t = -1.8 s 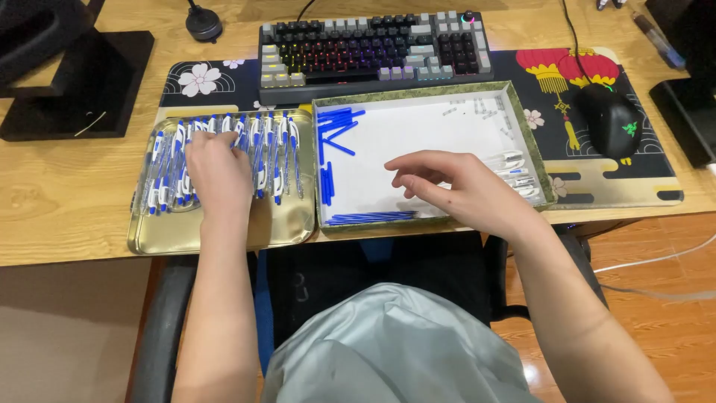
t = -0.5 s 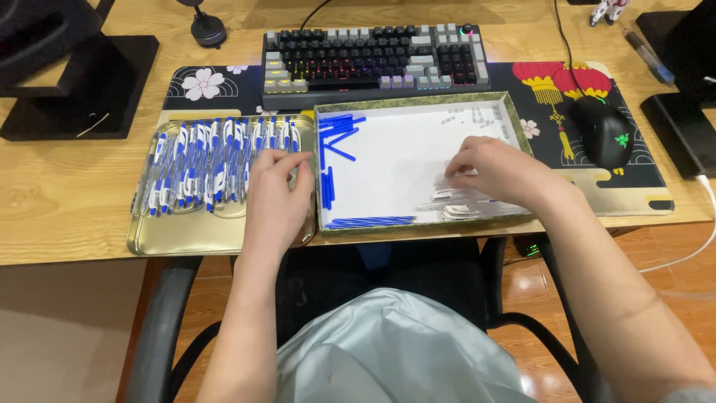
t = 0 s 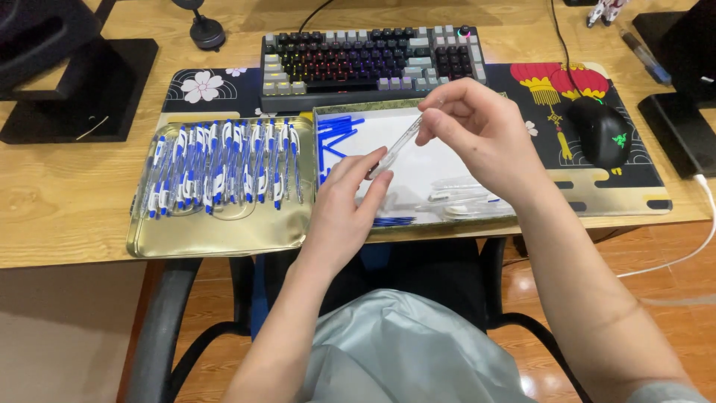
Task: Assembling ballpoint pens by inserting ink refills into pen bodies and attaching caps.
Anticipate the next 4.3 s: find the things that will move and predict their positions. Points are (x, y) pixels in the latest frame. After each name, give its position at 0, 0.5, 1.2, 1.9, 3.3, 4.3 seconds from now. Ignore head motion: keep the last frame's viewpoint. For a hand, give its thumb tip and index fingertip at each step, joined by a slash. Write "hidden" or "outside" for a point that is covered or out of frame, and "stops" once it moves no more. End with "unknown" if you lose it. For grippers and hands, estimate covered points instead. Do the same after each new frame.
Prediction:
clear pen barrel with white clip: (397, 146) (362, 122) (370, 126) (382, 148) (364, 185) (345, 179)
left hand: (388, 175)/(386, 151) (352, 165)/(355, 158) (355, 171)/(358, 161) (355, 169)/(356, 156) (378, 186)/(379, 169) (356, 174)/(356, 160)
right hand: (426, 119)/(417, 109) (464, 144)/(477, 126) (477, 130)/(481, 128) (478, 125)/(483, 124) (393, 165)/(384, 160) (379, 222)/(379, 216)

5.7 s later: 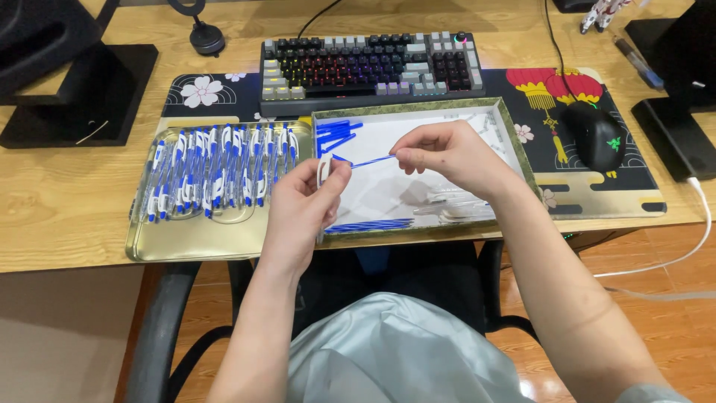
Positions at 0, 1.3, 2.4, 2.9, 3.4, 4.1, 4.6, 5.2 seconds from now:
clear pen barrel with white clip: (323, 185) (344, 195) (331, 185) (334, 188) (335, 189) hidden hidden hidden
thin blue ink refill: (374, 161) (410, 133) hidden hidden hidden hidden hidden hidden
blue pen plunger tube: hidden hidden hidden hidden hidden (350, 139) (368, 161) (370, 166)
left hand: (347, 168)/(349, 174) (368, 180)/(377, 175) (352, 172)/(347, 169) (354, 176)/(347, 173) (355, 178)/(350, 175) (331, 165)/(336, 168) (338, 170)/(350, 166) (362, 179)/(365, 171)
right hand: (399, 160)/(391, 155) (385, 156)/(382, 145) (368, 159)/(366, 142) (363, 143)/(364, 135) (352, 135)/(352, 131) (366, 154)/(365, 140) (392, 164)/(385, 155) (381, 163)/(376, 153)

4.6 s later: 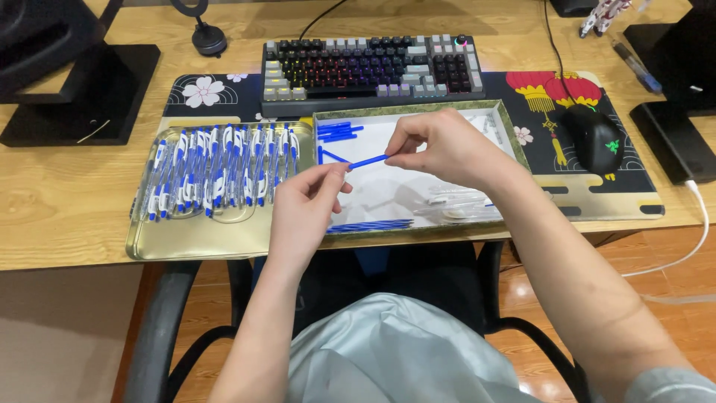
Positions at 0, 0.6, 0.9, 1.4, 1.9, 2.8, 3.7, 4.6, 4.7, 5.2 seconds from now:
blue pen plunger tube: (368, 161) (370, 165) (370, 169) hidden hidden hidden (322, 178) stops
left hand: (339, 170)/(351, 166) (362, 179)/(365, 171) (364, 182)/(369, 175) (366, 185)/(370, 177) (365, 185)/(369, 177) (365, 184)/(367, 176) (321, 166)/(327, 191) (309, 158)/(319, 191) stops
right hand: (391, 164)/(385, 155) (381, 163)/(376, 153) (379, 161)/(378, 156) (368, 178)/(365, 176) (371, 179)/(364, 180) (370, 178)/(360, 178) (366, 179)/(348, 178) (362, 184)/(348, 187) stops

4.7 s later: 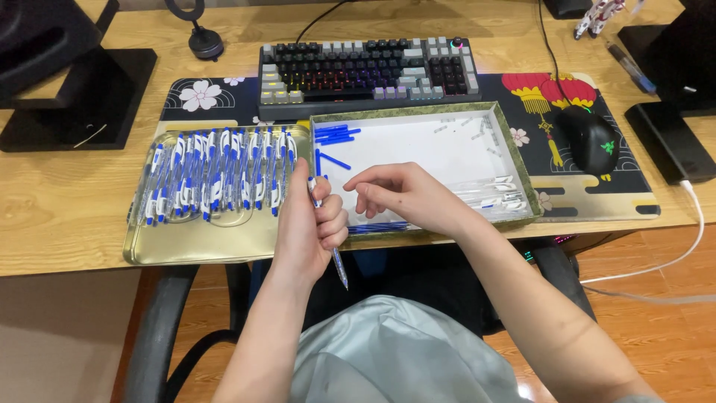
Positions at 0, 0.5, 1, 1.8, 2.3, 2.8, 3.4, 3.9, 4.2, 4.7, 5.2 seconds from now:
clear pen barrel with white clip: (330, 233) (331, 233) (332, 233) (252, 145) (246, 171) hidden hidden hidden hidden hidden hidden
blue pen plunger tube: (312, 181) (314, 183) (315, 177) (225, 174) hidden hidden hidden hidden hidden hidden hidden
left hand: (304, 161)/(315, 196) (310, 162)/(316, 194) (350, 170)/(333, 197) (246, 159)/(238, 162) (251, 174)/(246, 166) (263, 185)/(259, 178) (262, 175)/(264, 176) (269, 170)/(275, 170) (323, 174)/(329, 173) (354, 183)/(358, 166) (350, 179)/(354, 163)
right hand: (359, 188)/(345, 190) (361, 188)/(347, 191) (366, 191)/(351, 193) (362, 194)/(347, 194) (368, 190)/(353, 191) (392, 205)/(396, 192) (427, 198)/(422, 191) (437, 193)/(432, 189) (414, 162)/(410, 153) (431, 124)/(424, 123) (463, 156)/(468, 141)

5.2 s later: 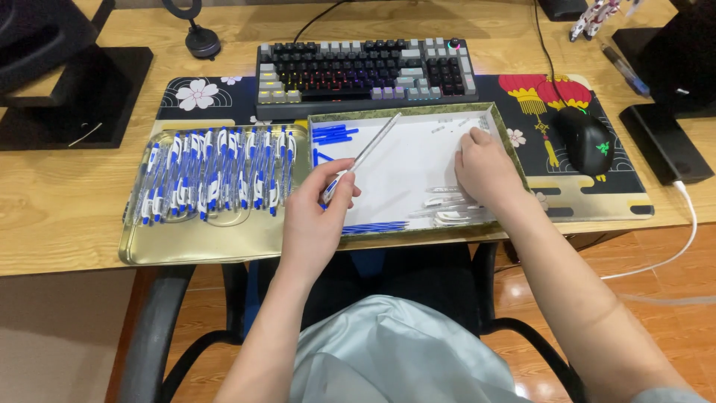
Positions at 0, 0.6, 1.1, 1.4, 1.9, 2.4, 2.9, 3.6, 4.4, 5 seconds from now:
clear pen barrel with white clip: (362, 157) (362, 158) (362, 157) (346, 151) (330, 196) (354, 200) (357, 203) (357, 200) (354, 199) (337, 187)
small metal spring: hidden hidden hidden hidden (456, 148) (457, 127) (380, 184) (385, 181) (378, 185) hidden
left hand: (349, 178)/(353, 162) (348, 177)/(354, 160) (347, 177)/(354, 161) (339, 170)/(331, 158) (307, 157)/(331, 166) (372, 193)/(377, 188) (376, 198)/(378, 184) (376, 197)/(381, 179) (372, 197)/(375, 183) (351, 181)/(356, 171)
right hand: (461, 156)/(466, 141) (478, 142)/(473, 142) (479, 138)/(472, 139) (475, 127)/(468, 120) (461, 148)/(458, 140) (465, 133)/(461, 125) (384, 183)/(377, 175) (390, 181)/(386, 177) (382, 179)/(378, 186) (372, 231)/(370, 223)

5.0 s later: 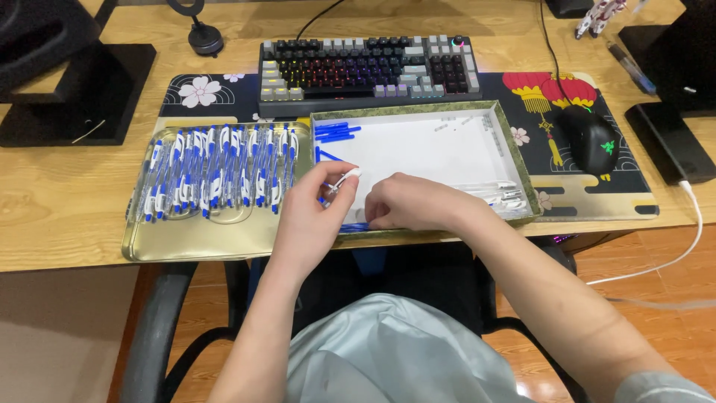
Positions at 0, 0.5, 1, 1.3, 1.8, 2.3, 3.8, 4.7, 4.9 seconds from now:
clear pen barrel with white clip: (339, 185) (331, 179) (339, 191) (354, 197) (343, 193) (344, 190) (333, 193) (332, 193) (325, 194)
thin blue ink refill: hidden (373, 196) (395, 144) (399, 138) (401, 145) (372, 174) hidden hidden hidden
blue pen plunger tube: hidden hidden hidden hidden hidden hidden hidden (368, 122) (367, 143)
left hand: (353, 179)/(358, 169) (340, 174)/(345, 165) (354, 188)/(367, 175) (375, 196)/(377, 184) (365, 185)/(368, 181) (365, 182)/(363, 174) (354, 184)/(353, 179) (352, 183)/(351, 173) (347, 178)/(351, 175)
right hand: (374, 230)/(372, 222) (375, 204)/(373, 200) (392, 158)/(409, 89) (393, 151)/(422, 91) (402, 148)/(432, 105) (375, 159)/(375, 158) (343, 147)/(342, 137) (370, 144)/(368, 130) (375, 158)/(357, 150)

